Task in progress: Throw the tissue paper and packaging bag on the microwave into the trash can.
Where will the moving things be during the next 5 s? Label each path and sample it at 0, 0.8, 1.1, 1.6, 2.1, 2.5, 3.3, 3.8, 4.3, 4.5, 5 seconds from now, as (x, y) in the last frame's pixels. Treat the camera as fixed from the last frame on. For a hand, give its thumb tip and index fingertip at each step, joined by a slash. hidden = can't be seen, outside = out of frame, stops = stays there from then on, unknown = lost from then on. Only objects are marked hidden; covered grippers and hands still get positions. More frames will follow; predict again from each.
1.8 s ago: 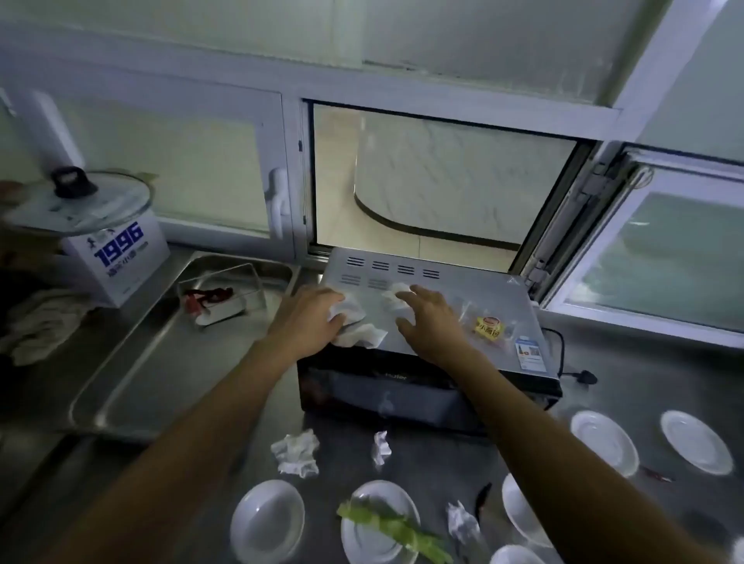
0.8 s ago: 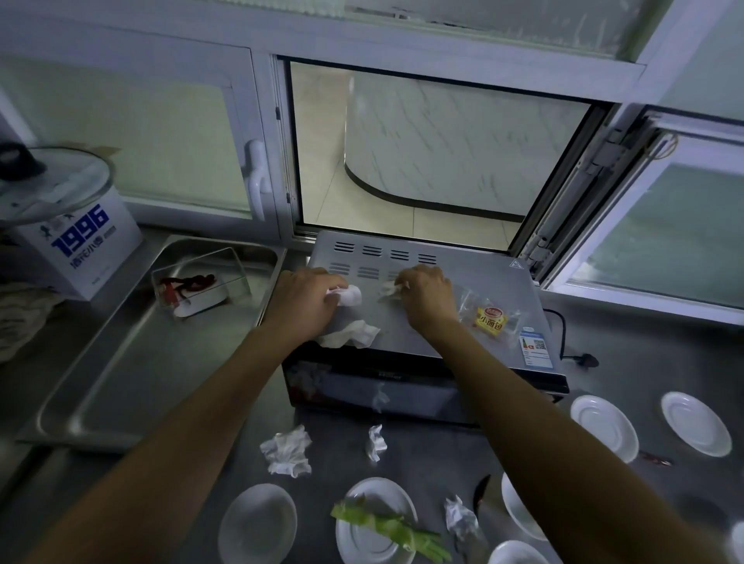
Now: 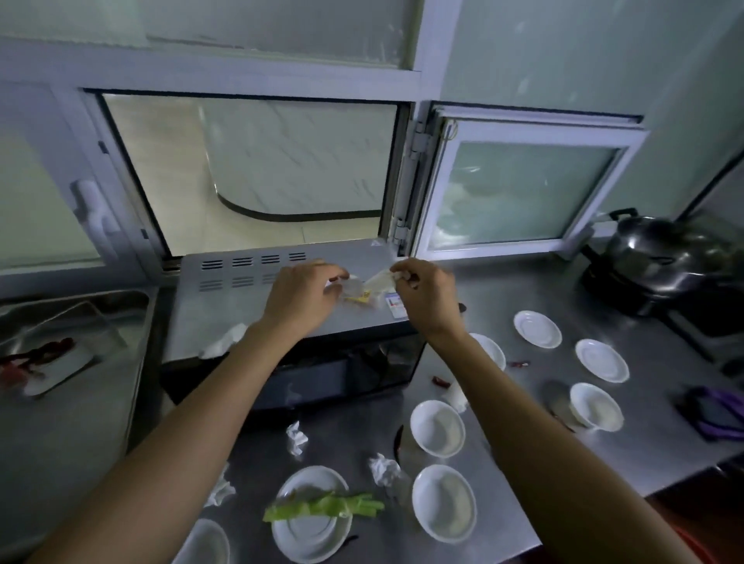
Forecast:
white folded tissue: (348, 284) (647, 441) (712, 507) (735, 554) (737, 562) outside outside outside stops
small off-white tissue: (381, 280) (717, 484) outside outside outside outside outside outside stops
left hand: (340, 285)/(347, 274) (709, 466)/(715, 460) outside outside outside outside outside outside outside outside outside
right hand: (404, 280)/(394, 270) outside outside outside outside outside outside outside outside outside outside

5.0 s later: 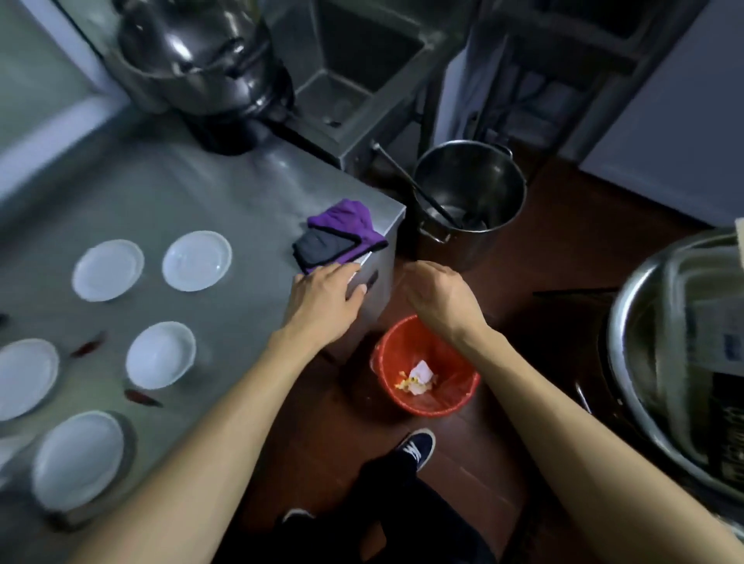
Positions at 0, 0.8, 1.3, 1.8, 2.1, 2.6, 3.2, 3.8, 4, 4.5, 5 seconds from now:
left hand: (361, 286)/(358, 267) outside outside outside outside outside outside outside outside outside outside
right hand: (409, 290)/(404, 276) outside outside outside outside outside outside outside outside outside outside

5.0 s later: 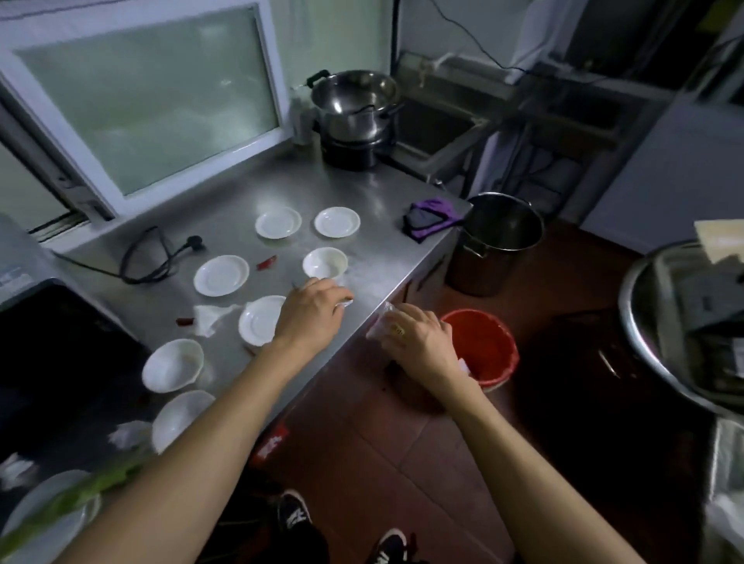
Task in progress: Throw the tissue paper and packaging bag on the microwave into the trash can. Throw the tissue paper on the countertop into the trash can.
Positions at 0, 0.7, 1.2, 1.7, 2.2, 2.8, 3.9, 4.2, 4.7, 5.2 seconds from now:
long crumpled white tissue: (345, 302) (427, 302) (461, 304) (472, 322) (458, 343) (454, 365) (462, 368) (462, 368) (462, 368) hidden
clear packaging bag with yellow label: (387, 327) (454, 311) (499, 318) (517, 333) (486, 348) (474, 363) hidden hidden hidden hidden
left hand: (339, 305)/(348, 300) (427, 289)/(433, 288) (468, 286)/(473, 286) (487, 300)/(493, 300) (469, 319)/(475, 320) (462, 343)/(468, 344) (481, 316)/(480, 314) (493, 286)/(492, 280) (464, 252)/(458, 238) (358, 279)/(348, 263)
right hand: (387, 340)/(381, 318) (449, 311)/(456, 295) (498, 318)/(504, 306) (522, 329)/(522, 320) (489, 344)/(490, 337) (477, 360)/(479, 355) (495, 338)/(497, 329) (510, 302)/(511, 291) (485, 254)/(478, 240) (394, 271)/(386, 251)

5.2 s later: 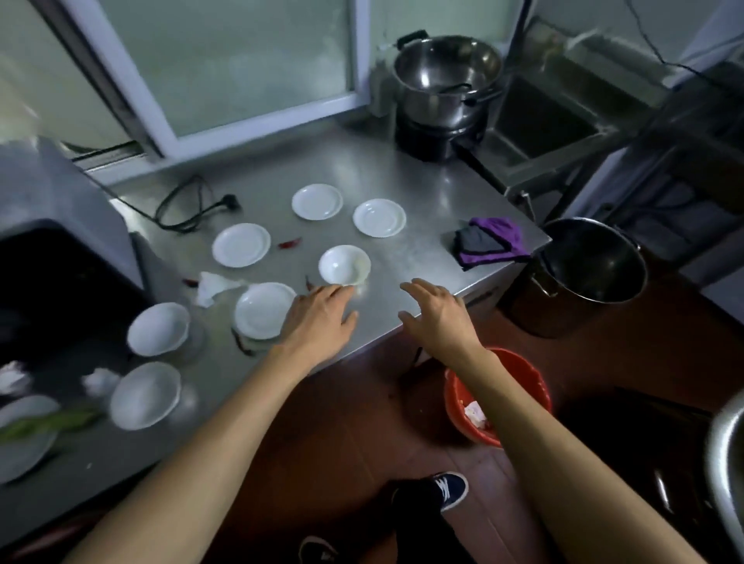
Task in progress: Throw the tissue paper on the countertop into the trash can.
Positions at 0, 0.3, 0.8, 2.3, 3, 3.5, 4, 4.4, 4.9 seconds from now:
large crumpled white tissue: hidden outside outside outside outside outside (84, 357) (214, 346) (358, 355)
small crumpled white tissue: (13, 378) (13, 378) (13, 378) (13, 378) outside outside (100, 356) (242, 362) (396, 390)
left hand: (355, 310)/(353, 286) (230, 350)/(227, 326) (87, 399)/(86, 377) outside outside outside (35, 371)/(52, 351) (176, 359)/(192, 342) (336, 363)/(351, 353)
right hand: (402, 314)/(403, 284) (287, 344)/(285, 307) (146, 376)/(138, 344) outside (6, 386)/outside outside (97, 355)/(90, 355) (245, 366)/(237, 359) (400, 393)/(394, 385)

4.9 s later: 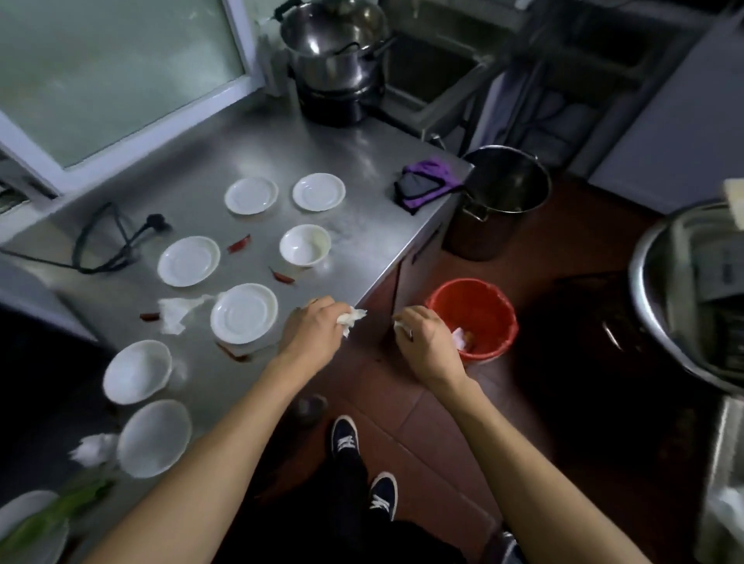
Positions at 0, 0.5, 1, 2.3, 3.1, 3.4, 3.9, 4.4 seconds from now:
large crumpled white tissue: (351, 317) (431, 287) (465, 289) (447, 337) (457, 338) stops
small crumpled white tissue: (401, 328) (479, 298) (520, 293) (484, 314) hidden hidden hidden hidden
left hand: (340, 327)/(349, 313) (425, 273)/(437, 266) (473, 262)/(483, 259) (466, 300)/(471, 295) (483, 283)/(482, 278) (495, 258)/(494, 251) (476, 207)/(470, 197) (388, 214)/(379, 201)
right hand: (406, 328)/(398, 324) (483, 301)/(480, 299) (517, 291)/(515, 286) (485, 318)/(484, 315) (506, 305)/(505, 302) (521, 275)/(521, 269) (514, 203)/(510, 200) (427, 206)/(422, 190)

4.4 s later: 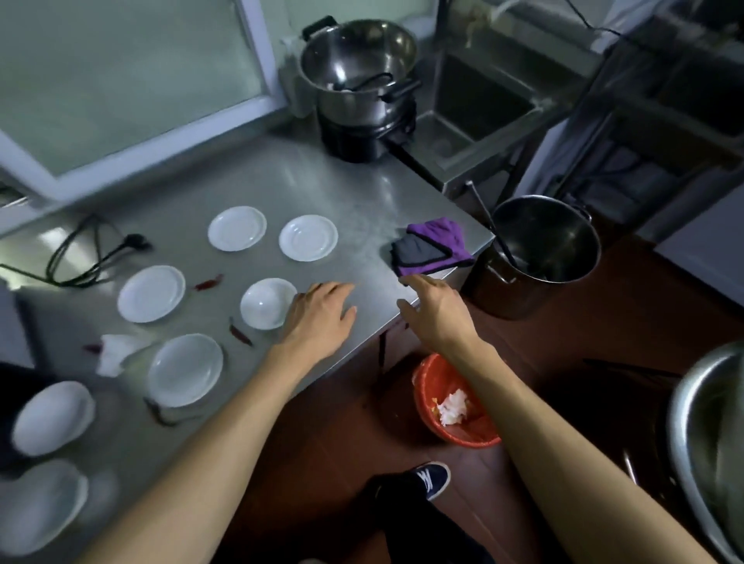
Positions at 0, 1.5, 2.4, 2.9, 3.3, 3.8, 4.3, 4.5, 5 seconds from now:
crumpled white tissue ball: hidden outside outside outside outside (41, 382) (59, 374) (61, 375) (43, 376)
white tissue with twisted tail: (119, 352) (119, 352) (119, 352) (119, 352) (119, 352) (112, 356) (122, 373) (120, 368) (102, 343)
dried red chili pepper: (93, 348) (93, 348) (93, 348) (93, 348) (93, 348) (93, 348) (104, 348) (93, 361) (109, 357)
left hand: (352, 304)/(349, 282) outside outside/(13, 486) outside outside (29, 389)/(41, 386) (48, 379)/(57, 377) (50, 381)/(56, 377) (39, 385)/(41, 380)
right hand: (401, 303)/(402, 280) outside (5, 452)/(4, 436) (25, 439)/(20, 423) (54, 408)/(55, 389) (106, 369)/(95, 344) (131, 368)/(117, 361) (121, 363)/(107, 362) (99, 342)/(83, 339)

